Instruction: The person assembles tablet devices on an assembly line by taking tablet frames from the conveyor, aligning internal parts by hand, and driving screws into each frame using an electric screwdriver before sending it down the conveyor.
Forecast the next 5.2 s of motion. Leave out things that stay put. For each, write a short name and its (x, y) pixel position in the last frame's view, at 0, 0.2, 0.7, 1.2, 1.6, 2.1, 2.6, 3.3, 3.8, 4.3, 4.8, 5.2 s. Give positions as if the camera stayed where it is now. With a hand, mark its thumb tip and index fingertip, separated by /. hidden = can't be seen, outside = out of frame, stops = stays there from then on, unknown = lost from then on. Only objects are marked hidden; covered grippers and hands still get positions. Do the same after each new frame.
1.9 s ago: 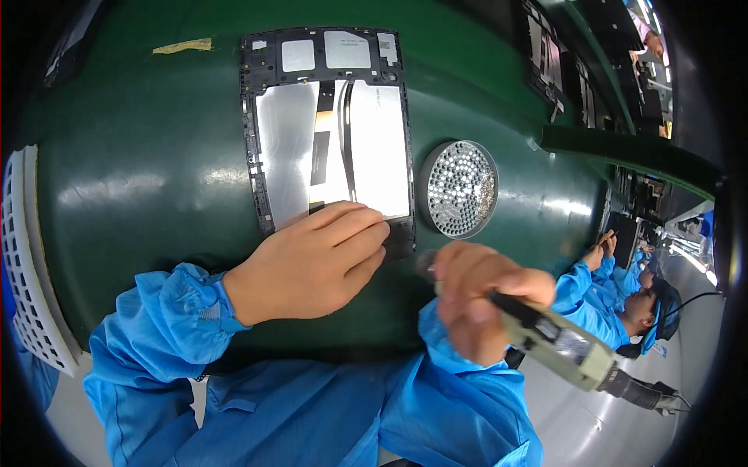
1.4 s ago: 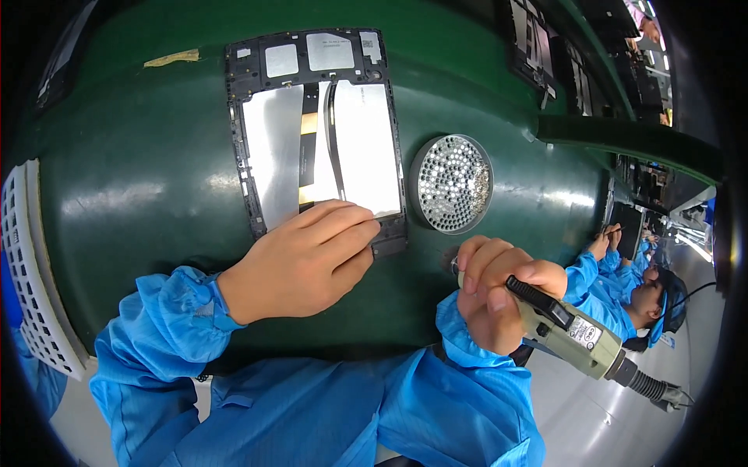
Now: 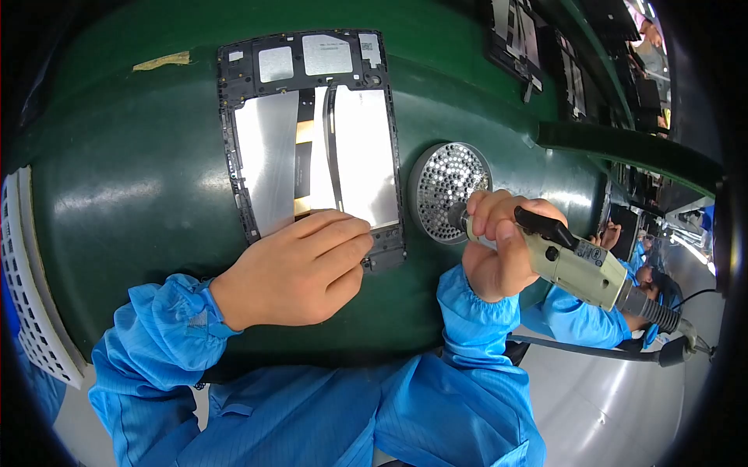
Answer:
electric screwdriver: (567, 263) (572, 264) (574, 273) (590, 297) (573, 286) (559, 261) (566, 264) (577, 283) (579, 286) (572, 266) (569, 330) (550, 340)
black tablet frame with silver panel: (313, 149) (316, 153) (326, 173) (341, 134) outside outside outside outside outside outside outside hidden
black tablet frame with silver panel: (514, 35) (514, 35) (514, 35) (514, 35) (514, 35) (541, 13) (617, 62) (339, 198) (335, 189) (309, 181) (322, 158) (319, 157)
left hand: (349, 270)/(348, 263) (349, 268)/(347, 263) (346, 272)/(344, 269) (318, 262)/(346, 240) (187, 51)/(216, 12) (441, 52)/(468, 20) (380, 80)/(427, 47) (320, 299)/(343, 278) (349, 281)/(358, 261) (359, 289)/(370, 264) (379, 275)/(389, 252) (367, 275)/(382, 255)
right hand: (501, 227)/(539, 202) (504, 225)/(540, 199) (524, 238)/(558, 212) (557, 260)/(584, 244) (540, 251)/(568, 243) (532, 234)/(555, 226) (538, 233)/(559, 226) (543, 248)/(568, 236) (540, 251)/(568, 237) (544, 244)/(552, 226) (523, 300)/(547, 277) (485, 317)/(517, 287)

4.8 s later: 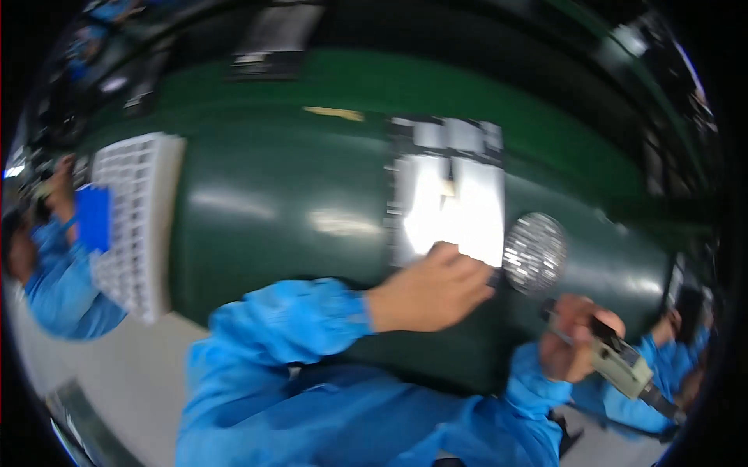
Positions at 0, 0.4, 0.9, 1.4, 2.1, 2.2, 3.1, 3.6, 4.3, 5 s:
electric screwdriver: (616, 362) (595, 354) (581, 341) (573, 345) (608, 308) (608, 307) (591, 355) (572, 361) (554, 364) (616, 359)
black tablet frame with silver panel: (446, 201) (447, 199) (446, 200) (450, 201) (455, 197) (454, 197) (462, 201) (463, 207) (456, 204) (483, 219)
left hand: (472, 305)/(483, 288) (462, 303)/(478, 288) (471, 302)/(479, 288) (472, 303)/(479, 289) (463, 300)/(483, 290) (464, 301)/(484, 290) (459, 303)/(468, 293) (466, 308)/(469, 299) (461, 305)/(467, 293) (459, 293)/(468, 285)
right hand: (581, 332)/(603, 313) (548, 334)/(574, 310) (533, 324)/(557, 302) (525, 320)/(550, 301) (572, 290)/(595, 263) (571, 290)/(594, 262) (549, 339)/(586, 321) (513, 337)/(547, 320) (495, 324)/(521, 309) (582, 322)/(608, 313)

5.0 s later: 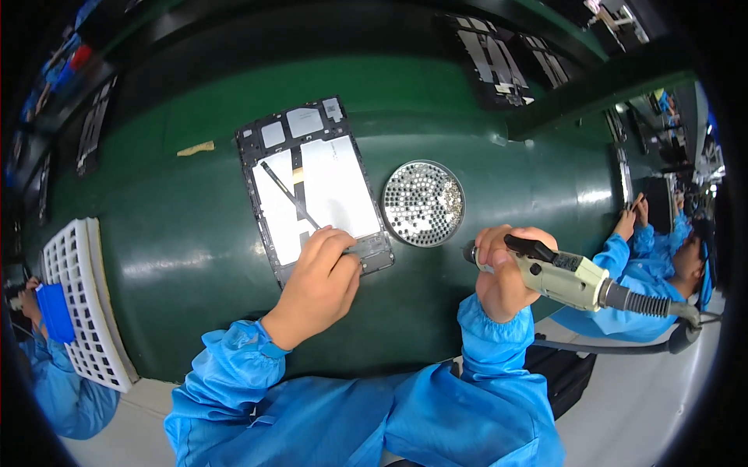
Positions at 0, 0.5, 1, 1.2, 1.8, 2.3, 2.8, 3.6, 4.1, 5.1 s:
electric screwdriver: (559, 276) (548, 268) (547, 268) (558, 267) (538, 216) (503, 210) (522, 206) (582, 189) (573, 198) (577, 215)
black tablet frame with silver panel: (313, 190) (319, 190) (320, 193) (321, 190) (264, 39) (234, 53) stops
black tablet frame with silver panel: (491, 61) (491, 61) (491, 61) (491, 61) (491, 61) (483, 58) (477, 46) (375, 188) (354, 210) (340, 190)
left hand: (355, 272)/(356, 261) (350, 282)/(359, 264) (351, 286)/(350, 274) (345, 284)/(348, 272) (259, 109)/(261, 90) (435, 113)/(444, 79) (374, 72)/(407, 46) (322, 296)/(331, 257) (365, 267)/(367, 247) (367, 296)/(381, 275)
right hand: (495, 252)/(521, 230) (488, 248)/(509, 227) (484, 250)/(506, 229) (503, 242)/(520, 219) (501, 209)/(526, 184) (481, 211)/(492, 192) (491, 210)/(522, 183) (546, 180)/(550, 176) (538, 187)/(546, 171) (544, 205)/(582, 182)

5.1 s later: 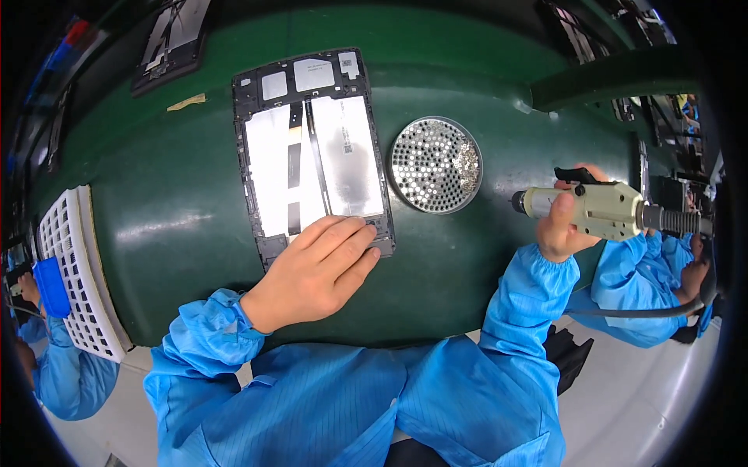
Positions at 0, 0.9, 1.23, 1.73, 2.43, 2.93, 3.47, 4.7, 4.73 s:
electric screwdriver: (596, 209) (584, 198) (558, 171) (546, 164) (513, 253) (492, 264) (509, 254) (565, 178) (569, 186)
black tablet frame with silver panel: (312, 161) (304, 140) (305, 133) (308, 133) (306, 138) (308, 142) (307, 140) (304, 136) (302, 135)
left hand: (354, 272)/(370, 251) (361, 259)/(371, 236) (361, 251)/(380, 231) (376, 248)/(367, 228) (369, 248)/(382, 228) (371, 244)/(384, 229) (371, 244)/(385, 227) (356, 253)/(373, 236) (351, 257)/(368, 239)
right hand: (561, 192)/(606, 173) (546, 187)/(552, 137) (504, 164)/(525, 119) (498, 159)/(517, 126) (455, 259)/(491, 213) (426, 264)/(457, 227) (444, 262)/(479, 213) (509, 165)/(535, 126) (519, 171)/(547, 131)

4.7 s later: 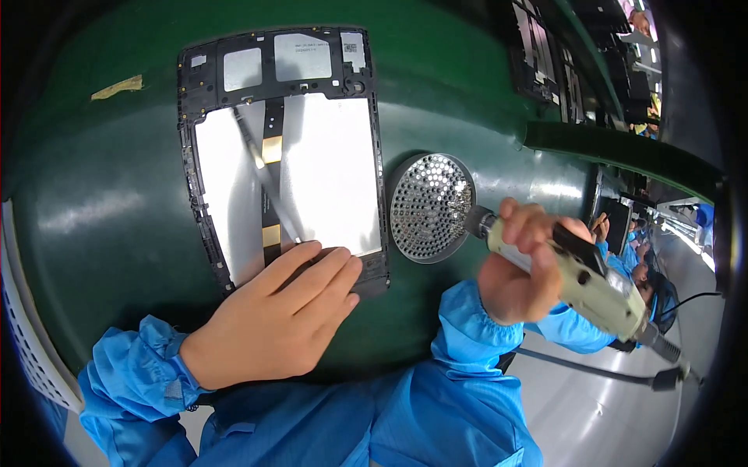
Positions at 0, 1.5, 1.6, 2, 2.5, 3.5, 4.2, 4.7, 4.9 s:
electric screwdriver: (587, 284) (498, 410) (500, 410) (516, 416) (516, 439) (498, 454) (519, 440) (542, 389) (536, 371)
black tablet frame with silver panel: (283, 163) (277, 175) (276, 175) (277, 177) (278, 184) (268, 199) (269, 186) (297, 172) (299, 166)
left hand: (330, 311)/(351, 292) (335, 309)/(346, 297) (336, 309)/(346, 297) (349, 320)/(347, 300) (351, 316)/(353, 305) (342, 320)/(344, 315) (346, 319)/(349, 309) (355, 304)/(360, 286) (353, 298)/(356, 284)
right hand: (543, 255)/(577, 218) (433, 398)/(465, 356) (428, 393)/(469, 357) (449, 402)/(492, 369) (460, 424)/(491, 394) (433, 440)/(471, 410) (439, 423)/(493, 394) (473, 380)/(515, 340) (473, 364)/(509, 319)

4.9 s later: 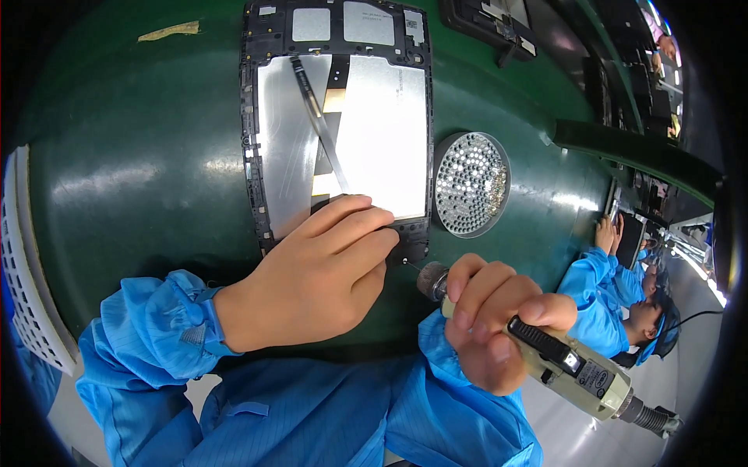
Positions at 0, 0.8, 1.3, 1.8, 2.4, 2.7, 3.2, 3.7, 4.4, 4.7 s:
electric screwdriver: (565, 367) (542, 387) (522, 409) (551, 387) (596, 288) (589, 279) (574, 227) (563, 210) (581, 225) (590, 235)
black tablet frame with silver panel: (338, 128) (323, 131) (321, 134) (317, 143) (420, 188) (390, 241) hidden hidden hidden hidden
black tablet frame with silver panel: (489, 19) (489, 19) (489, 19) (489, 19) (489, 19) (489, 19) (489, 19) outside (568, 424) (469, 271)
left hand: (373, 277)/(379, 263) (368, 278)/(371, 267) (368, 280)/(371, 268) (361, 278)/(370, 266) (351, 277)/(358, 267) (334, 288)/(343, 280) (187, 32)/outside outside (216, 180)/(253, 110) (245, 220)/(279, 162)
right hand: (502, 355)/(543, 310) (462, 365)/(509, 322) (438, 370)/(484, 335) (475, 358)/(521, 325) (566, 253)/(593, 240) (561, 238)/(584, 230) (552, 209)/(573, 198) (537, 195)/(551, 188) (555, 207)/(565, 206) (566, 213)/(572, 213)

